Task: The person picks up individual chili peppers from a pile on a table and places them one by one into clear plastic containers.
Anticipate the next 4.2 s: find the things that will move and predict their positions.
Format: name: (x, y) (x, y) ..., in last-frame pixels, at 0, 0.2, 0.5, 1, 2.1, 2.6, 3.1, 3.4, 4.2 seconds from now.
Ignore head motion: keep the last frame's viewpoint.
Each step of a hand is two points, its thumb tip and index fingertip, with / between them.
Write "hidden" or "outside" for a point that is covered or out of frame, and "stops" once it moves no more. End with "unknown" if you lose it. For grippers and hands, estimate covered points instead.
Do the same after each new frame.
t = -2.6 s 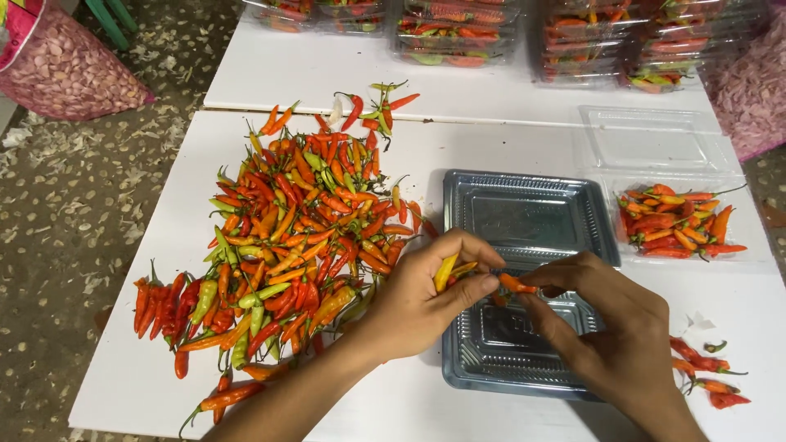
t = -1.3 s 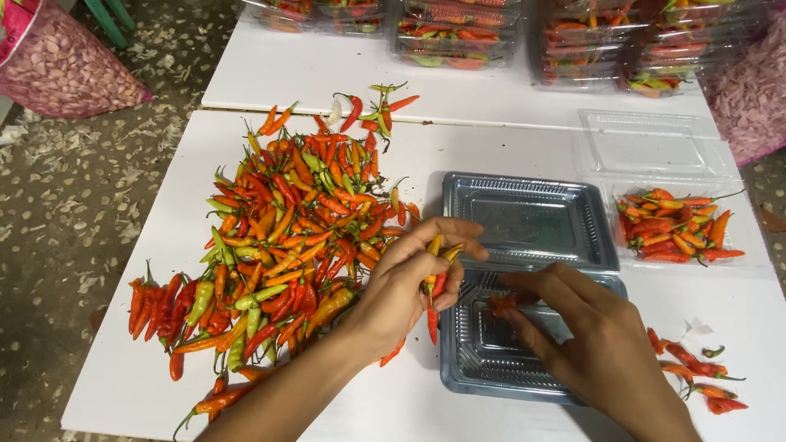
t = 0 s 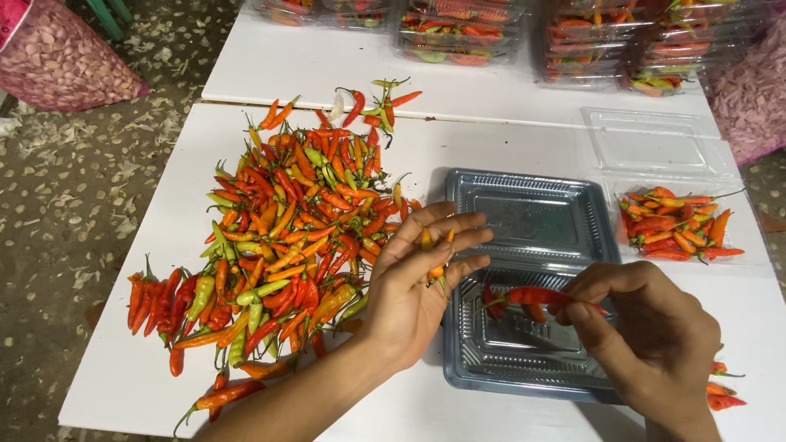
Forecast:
long red chili: (538, 296) (538, 294) (509, 320) hidden hidden hidden hidden hidden hidden
yellow-orange chili: (426, 244) (427, 256) (434, 258) (471, 321) hidden hidden hidden hidden hidden
yellow-orange chili: (442, 252) (443, 250) (453, 257) (482, 329) hidden hidden hidden hidden hidden
left hand: (450, 246)/(456, 215) (430, 242)/(455, 211) (433, 232)/(469, 210) (473, 260)/(525, 251) (290, 208)/(327, 145) (285, 198)/(313, 156) (283, 190)/(307, 152) (291, 192)/(304, 155) (288, 172)/(304, 150)
right hand: (576, 310)/(583, 301) (571, 292)/(570, 289) (526, 306)/(525, 285) (495, 331)/(480, 300) (498, 318)/(492, 285) stops

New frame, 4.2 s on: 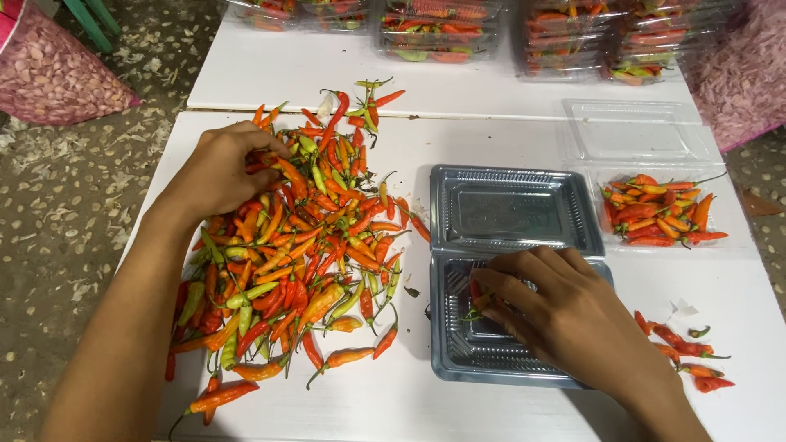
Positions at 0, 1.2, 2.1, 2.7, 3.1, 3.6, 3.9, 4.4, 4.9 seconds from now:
light green chili: hidden (466, 218) (509, 278) (555, 261) (495, 312) (482, 307) stops
long yellow chili: hidden (448, 240) (488, 299) (471, 273) (469, 273) (487, 297) (521, 274) (499, 331) hidden
glossy red chili: hidden (420, 242) (454, 293) (438, 272) (437, 273) (452, 289) (430, 266) (430, 258) (442, 273)
left hand: (274, 176)/(288, 154) (447, 249)/(448, 221) (482, 309)/(489, 286) (463, 283)/(468, 266) (464, 282)/(467, 266) (479, 300)/(489, 286) (457, 273)/(462, 259) (454, 264)/(460, 251) (470, 276)/(478, 261)
right hand: (482, 308)/(478, 279) (499, 313)/(495, 269) (511, 299)/(509, 264) (568, 260)/(569, 246) (503, 317)/(483, 275) (514, 293)/(513, 292) (565, 267)/(570, 261) (507, 307)/(490, 292) (493, 335)/(486, 302)

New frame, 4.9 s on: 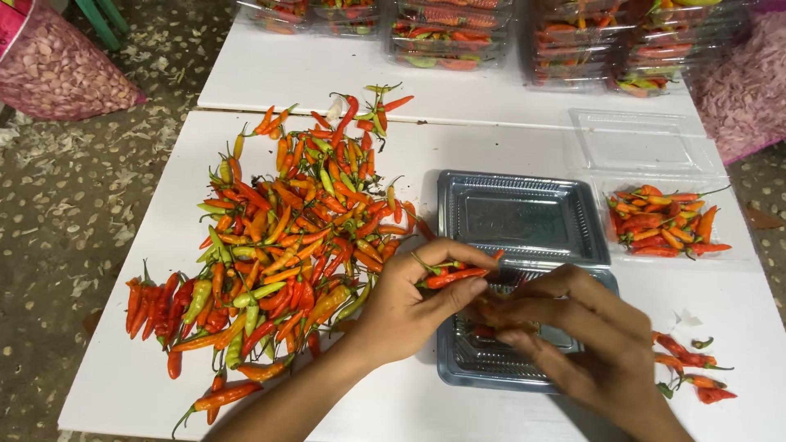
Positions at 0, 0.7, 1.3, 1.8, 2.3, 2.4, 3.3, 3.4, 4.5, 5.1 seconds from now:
slender orange chili: hidden (471, 275) (511, 295) (507, 337) hidden hidden hidden hidden hidden hidden
glossy red chili: (454, 277) (431, 263) (447, 270) (450, 264) (487, 299) (489, 302) (495, 340) stops
slender red chili: hidden hidden hidden (444, 292) (474, 327) (475, 328) (465, 269) (477, 282) (526, 286) (533, 305)
small orange chili: (447, 305) (437, 311) (439, 325) (420, 314) (445, 346) (446, 346) (439, 300) (447, 310) hidden hidden
left hand: (482, 280)/(491, 267) (464, 258)/(472, 250) (473, 274)/(482, 262) (447, 247)/(470, 253) (485, 293)/(511, 274) (485, 288)/(512, 271) (447, 245)/(463, 246) (462, 256)/(478, 260) (478, 282)/(464, 260) (499, 323)/(502, 312)
right hand: (506, 340)/(499, 307) (491, 342)/(483, 311) (550, 294)/(550, 289) (526, 330)/(515, 321) (510, 310)/(500, 285) (513, 310)/(505, 291) (521, 342)/(513, 326) (503, 330)/(502, 304) (564, 306)/(559, 293) (546, 311)/(527, 291)

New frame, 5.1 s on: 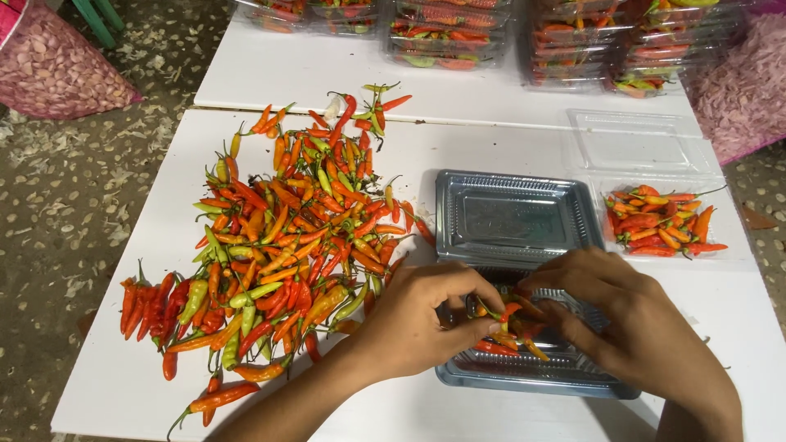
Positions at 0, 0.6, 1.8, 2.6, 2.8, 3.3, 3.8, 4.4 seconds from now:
short red chili: hidden hidden hidden hidden hidden hidden (275, 127) (398, 221)
deep orange chili: hidden hidden hidden hidden hidden hidden (261, 107) (398, 183)
orange chili with yellow-green tip: hidden hidden hidden hidden hidden hidden (250, 146) (379, 236)
left hand: (495, 323)/(497, 313) (447, 251)/(463, 229) (288, 150)/(277, 99) (284, 157)/(289, 133) (285, 151)/(290, 136) (287, 147)/(296, 137) (263, 127)/(268, 100) (407, 206)/(414, 176)
right hand: (541, 312)/(523, 292) (508, 321)/(506, 286) (511, 305)/(502, 280) (513, 300)/(502, 281) (512, 302)/(501, 283) (513, 301)/(505, 282) (517, 303)/(504, 284) (523, 293)/(511, 259)

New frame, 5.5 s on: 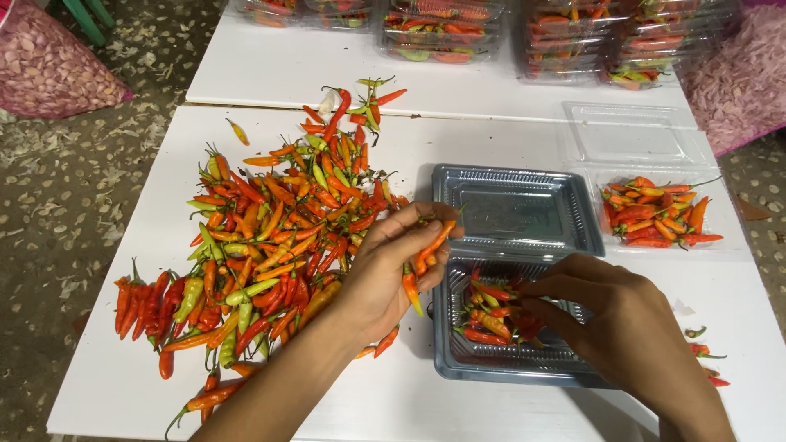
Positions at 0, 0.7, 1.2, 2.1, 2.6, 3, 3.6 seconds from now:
deep orange chili: (436, 242) (491, 274) (497, 296) (509, 333) (509, 333) hidden hidden
orange chili with yellow-green tip: (411, 292) (405, 323) (409, 300) (506, 271) (510, 298) hidden hidden
plump orange chili: hidden hidden (397, 255) (407, 252) (414, 254) (440, 277) (461, 290)
short orange chili: hidden hidden (403, 229) (397, 227) (400, 225) (438, 253) (452, 265)
left hand: (441, 230)/(452, 221) (460, 251)/(474, 249) (397, 214)/(402, 226) (403, 236)/(407, 193) (414, 240)/(419, 190) (445, 245)/(457, 231) (455, 256)/(473, 240)
right hand: (527, 308)/(520, 289) (529, 277)/(523, 266) (456, 326)/(456, 292) (529, 285)/(517, 262) (528, 309)/(507, 290) (481, 329)/(456, 296) (474, 333)/(468, 315)

